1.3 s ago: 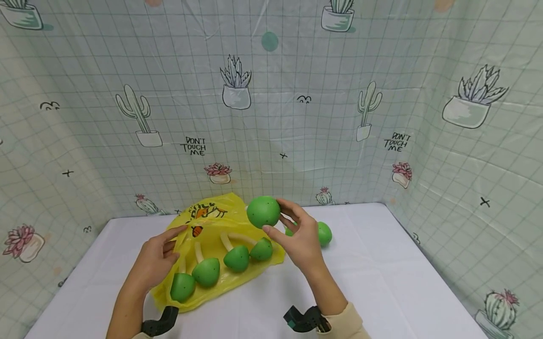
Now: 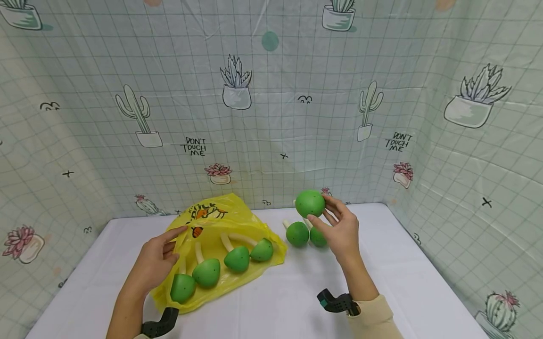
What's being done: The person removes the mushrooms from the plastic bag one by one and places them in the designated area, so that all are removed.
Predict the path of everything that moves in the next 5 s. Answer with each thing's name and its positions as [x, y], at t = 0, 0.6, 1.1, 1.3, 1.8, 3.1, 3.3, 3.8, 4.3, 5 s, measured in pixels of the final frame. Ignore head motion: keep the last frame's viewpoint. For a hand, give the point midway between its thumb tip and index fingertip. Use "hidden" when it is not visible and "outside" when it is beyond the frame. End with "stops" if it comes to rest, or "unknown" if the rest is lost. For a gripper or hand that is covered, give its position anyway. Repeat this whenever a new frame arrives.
green toy mushroom with white stem: [310, 204] [330, 206] [336, 213] [338, 214] [340, 217] [342, 228] stops
right hand: [316, 205] [336, 208] [342, 212] [343, 213] [346, 217] [349, 230] [348, 231] [348, 232] [349, 230] [354, 222]

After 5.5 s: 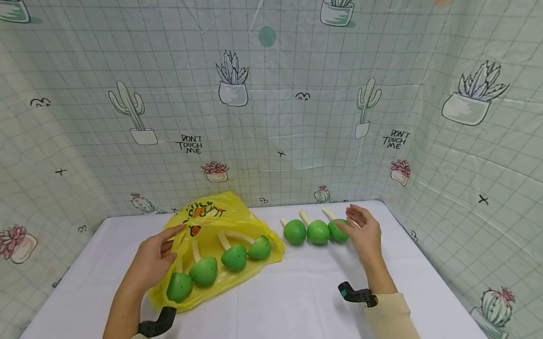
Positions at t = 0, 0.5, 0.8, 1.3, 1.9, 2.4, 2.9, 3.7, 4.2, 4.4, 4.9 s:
right hand: [345, 212] [327, 210] [317, 212] [299, 219] [276, 229] [260, 237] [248, 240] [239, 248] [238, 250] [237, 251] [233, 253]

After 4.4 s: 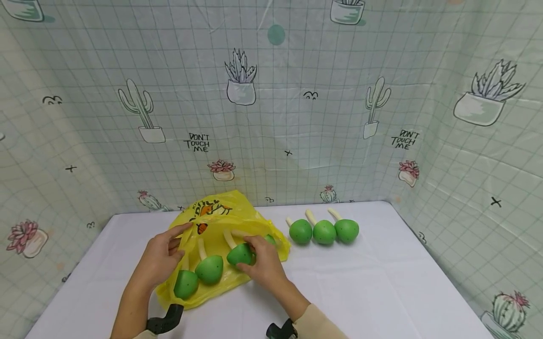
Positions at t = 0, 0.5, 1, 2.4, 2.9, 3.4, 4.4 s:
green toy mushroom with white stem: [241, 255] [237, 257] [236, 257] [236, 257] [236, 253] [236, 250] [252, 245]
right hand: [243, 250] [239, 251] [238, 252] [241, 255] [240, 252] [243, 249] [259, 244]

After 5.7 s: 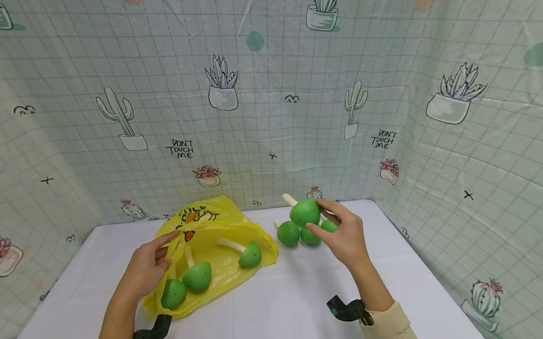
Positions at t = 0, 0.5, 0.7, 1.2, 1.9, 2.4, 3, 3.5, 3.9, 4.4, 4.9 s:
green toy mushroom with white stem: [305, 213] [331, 208] [339, 208] [351, 211] [357, 221] [359, 226] [356, 232] [356, 233] [356, 235] stops
right hand: [314, 213] [339, 208] [346, 208] [358, 211] [365, 219] [366, 224] [363, 230] [362, 231] [362, 230] [366, 226] [361, 217]

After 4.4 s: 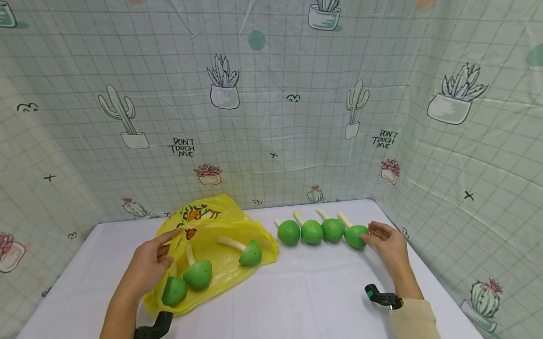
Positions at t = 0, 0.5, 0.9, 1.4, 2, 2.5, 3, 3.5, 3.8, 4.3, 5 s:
right hand: [366, 226] [361, 217] [348, 214] [334, 213] [304, 216] [279, 227] [262, 238] [255, 244] [253, 244] [251, 245] [249, 248]

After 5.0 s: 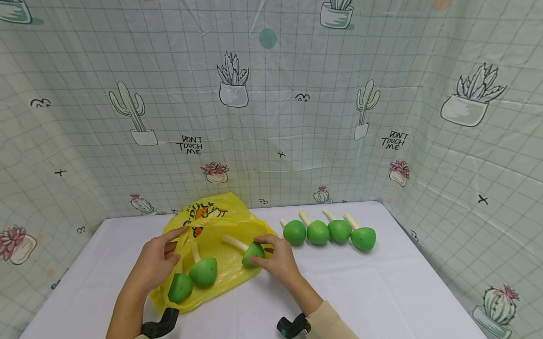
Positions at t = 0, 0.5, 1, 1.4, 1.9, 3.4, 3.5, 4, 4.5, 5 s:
green toy mushroom with white stem: [253, 254] [251, 255] [252, 254] [252, 254] [251, 254] [257, 247] [258, 246] [268, 237] [288, 226] [308, 222]
right hand: [255, 247] [256, 249] [255, 250] [255, 250] [254, 250] [262, 241] [263, 240] [274, 232] [293, 221] [312, 220]

